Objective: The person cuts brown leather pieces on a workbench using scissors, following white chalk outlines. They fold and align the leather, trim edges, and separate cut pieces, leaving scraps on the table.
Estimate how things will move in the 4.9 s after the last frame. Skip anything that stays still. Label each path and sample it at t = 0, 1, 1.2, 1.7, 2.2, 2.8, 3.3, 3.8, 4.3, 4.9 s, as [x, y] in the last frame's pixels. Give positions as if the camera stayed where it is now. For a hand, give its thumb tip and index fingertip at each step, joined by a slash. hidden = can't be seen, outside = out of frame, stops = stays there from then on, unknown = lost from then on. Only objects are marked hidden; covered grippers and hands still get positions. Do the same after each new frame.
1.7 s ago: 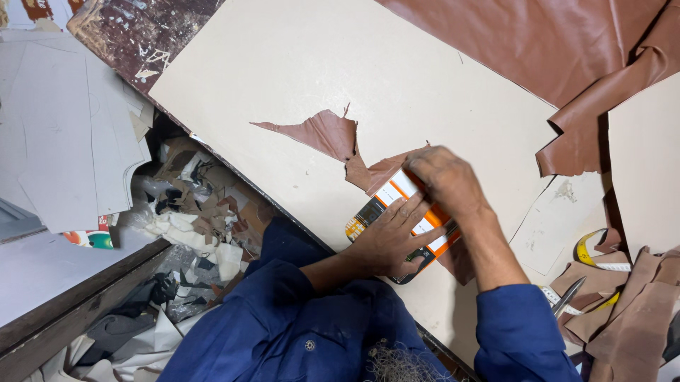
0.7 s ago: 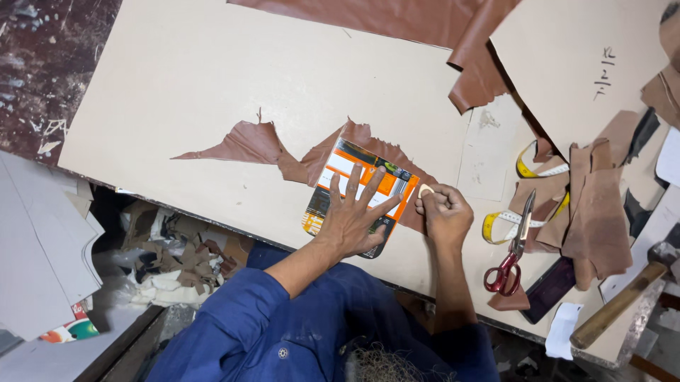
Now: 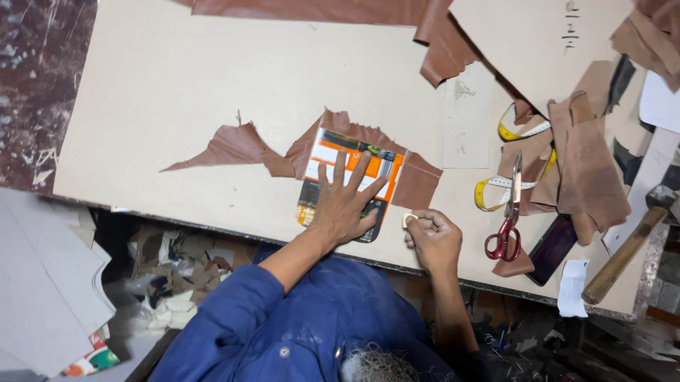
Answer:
orange and black printed card template: [348, 185] [322, 93] [318, 41] [336, 37] [339, 25] stops
bunch of tan suede panels: [586, 164] [586, 164] [586, 164] [586, 164] [586, 164] [620, 162] outside outside stops
small white paper slip: [574, 288] [574, 288] [574, 288] [574, 288] [583, 265] [575, 277] stops
left hand: [373, 213]/[381, 175] [314, 119]/[303, 108] [336, 91]/[309, 53] [366, 109]/[329, 75] [388, 174]/[383, 149] [393, 172]/[380, 148] [395, 174]/[381, 150] stops
right hand: [408, 218]/[411, 215] [461, 254]/[457, 249] [462, 253]/[458, 250] [499, 246]/[495, 244] [587, 255]/[596, 252] [554, 179]/[580, 160] outside [589, 206]/[600, 197] [570, 257]/[577, 251] [578, 202]/[587, 190]

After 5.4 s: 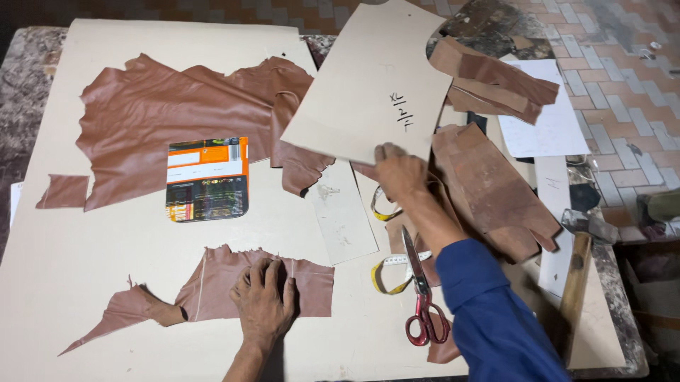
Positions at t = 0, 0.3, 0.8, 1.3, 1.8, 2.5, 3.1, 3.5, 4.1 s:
pale triangular tailor's chalk: hidden hidden hidden hidden hidden [307, 317] [257, 309] [282, 321] [225, 258]
brown leather piece with chalk pocket outline: hidden [380, 148] [380, 148] [392, 127] [220, 256] [166, 288] [131, 302] [126, 308] [111, 314]
large beige cardboard pattern marked XL: [372, 85] [474, 23] [463, 103] [338, 189] stops
left hand: [291, 281]/[276, 261] [292, 282]/[276, 262] [292, 282]/[277, 262] [291, 280]/[276, 260] [152, 287]/[206, 256] [120, 310]/[120, 257] [87, 315]/[40, 278] [70, 344]/[58, 306] [196, 295]/[202, 265]
right hand: [381, 158]/[378, 137] [544, 48]/[532, 28] [469, 195]/[480, 176] [403, 120]/[407, 129] [262, 240]/[259, 217] [284, 330]/[284, 310] [244, 316]/[245, 306] [272, 327]/[274, 316] [216, 260]/[214, 254]

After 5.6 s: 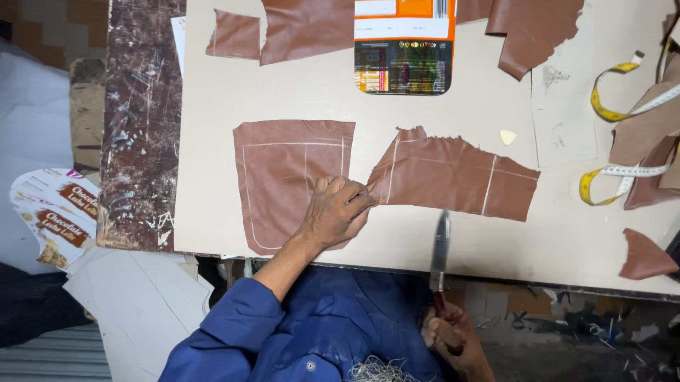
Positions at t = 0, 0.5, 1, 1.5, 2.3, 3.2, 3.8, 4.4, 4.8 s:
red-handled scissors: [439, 278] [384, 247] [383, 235] [388, 209] [494, 259] [501, 225] [556, 242] [577, 232] [559, 222]
chalk-marked brown leather strip: [441, 175] [448, 181] [451, 181] [449, 181] [423, 171] [428, 172] [444, 200] [444, 208] [431, 175]
left hand: [365, 211]/[373, 202] [367, 215]/[378, 204] [365, 214]/[383, 199] [368, 219]/[377, 210] [474, 220]/[477, 207] [466, 219]/[469, 213] [444, 222]/[428, 187] [479, 250]/[471, 238] [420, 174]/[415, 156]
right hand: [434, 324]/[437, 309] [381, 272]/[374, 288] [378, 253]/[374, 275] [380, 224]/[377, 250] [480, 272]/[467, 286] [490, 234]/[487, 257] [547, 270]/[551, 276] [563, 251]/[579, 258] [539, 240]/[560, 244]

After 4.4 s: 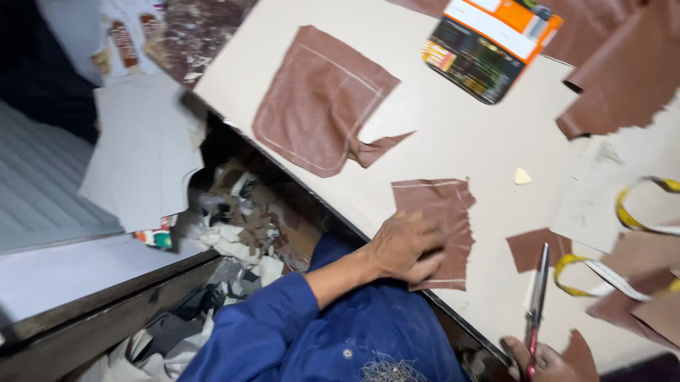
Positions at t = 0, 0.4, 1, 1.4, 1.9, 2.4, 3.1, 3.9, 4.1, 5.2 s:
red-handled scissors: [534, 316] [523, 299] [487, 326] [476, 290] [472, 273] [469, 243] [506, 222] [523, 204] stops
chalk-marked brown leather strip: [433, 228] [438, 196] [432, 192] [434, 190] [435, 195] [434, 197] [432, 200] [531, 262] [537, 247] [371, 104]
brown leather piece with chalk pocket outline: [321, 102] [321, 102] [321, 102] [321, 102] [321, 102] [321, 102] [321, 102] [315, 94] [314, 126] [314, 126]
pointed brown leather offcut: [374, 149] [374, 149] [374, 149] [374, 149] [374, 149] [374, 149] [374, 149] [383, 172] [405, 201] [376, 221]
left hand: [436, 258]/[438, 245] [431, 167]/[437, 149] [433, 284]/[447, 260] [438, 250]/[441, 243] [438, 252]/[439, 248] [437, 256]/[441, 252] [428, 235]/[425, 220] [365, 128]/[366, 111] [402, 186]/[404, 160] [337, 74]/[373, 29]
right hand: [512, 329]/[522, 345] [497, 307]/[513, 322] [479, 354]/[478, 364] [473, 322]/[473, 337] [465, 299]/[465, 315] [463, 264]/[457, 281] [485, 248]/[505, 264] [569, 254]/[581, 256] [551, 241]/[579, 235] [384, 134]/[399, 114]

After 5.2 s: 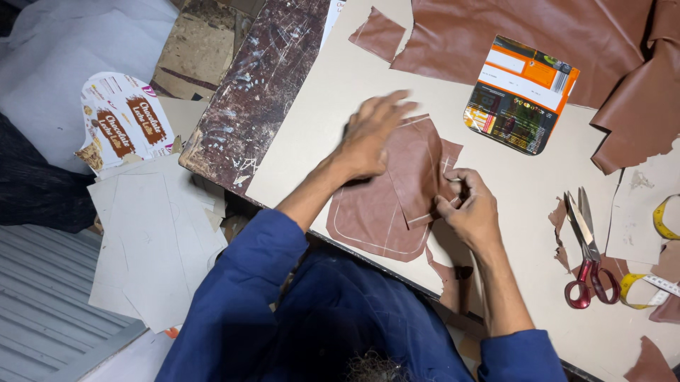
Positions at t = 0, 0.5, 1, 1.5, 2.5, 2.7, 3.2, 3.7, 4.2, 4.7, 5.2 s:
pale triangular tailor's chalk: [575, 216] [575, 216] [575, 216] [575, 216] [575, 216] [576, 218] [358, 188] [380, 187] [402, 185] [420, 203] [409, 196]
chalk-marked brown leather strip: [416, 170] [415, 166] [396, 181] stops
left hand: [381, 150]/[417, 108] [379, 153]/[362, 147] [350, 174]/[344, 168] [346, 175]/[331, 170] [344, 172]/[328, 169] [348, 171]/[332, 167] [337, 190]/[325, 175] [339, 192]/[327, 177] [342, 177]/[344, 163] [394, 219]/[399, 201] [394, 218]/[398, 194]
right hand: [438, 197]/[448, 177] [466, 172]/[482, 157] [441, 188]/[459, 181] [435, 178]/[464, 171] [579, 237]/[595, 221] [572, 222]/[580, 216] [374, 197]/[364, 183] [373, 199]/[356, 190] [413, 192]/[413, 185] [427, 209]/[430, 201] [413, 203]/[416, 197]

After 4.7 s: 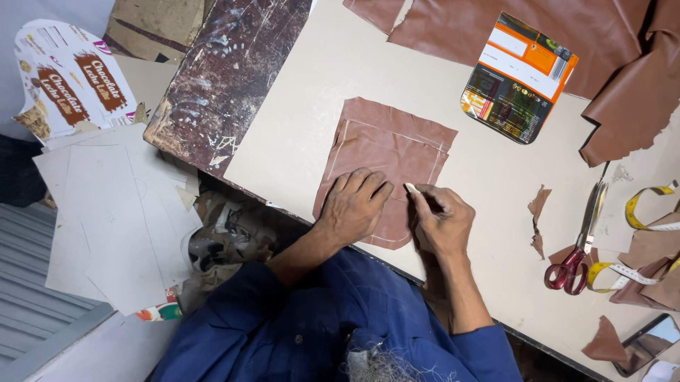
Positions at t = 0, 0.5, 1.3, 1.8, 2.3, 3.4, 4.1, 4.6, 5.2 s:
pale triangular tailor's chalk: [410, 189] [399, 181] [456, 223] [433, 176] hidden [447, 184] stops
chalk-marked brown leather strip: [388, 159] [388, 159] [388, 159] [388, 159] [388, 165] [503, 240] [478, 239] stops
left hand: [382, 204]/[388, 185] [381, 201]/[387, 177] [283, 164]/[288, 155] [343, 168]/[353, 160] [370, 121]/[374, 120] [479, 259]/[483, 252] [472, 219]/[463, 205] [469, 218]/[461, 200] [464, 273]/[487, 229]
right hand: [416, 194]/[420, 186] [402, 187]/[406, 181] [461, 228]/[466, 221] [434, 179]/[437, 172] [434, 162]/[438, 155] [482, 286]/[504, 261] [499, 242]/[518, 233] [493, 236]/[523, 230] [451, 280]/[476, 247]

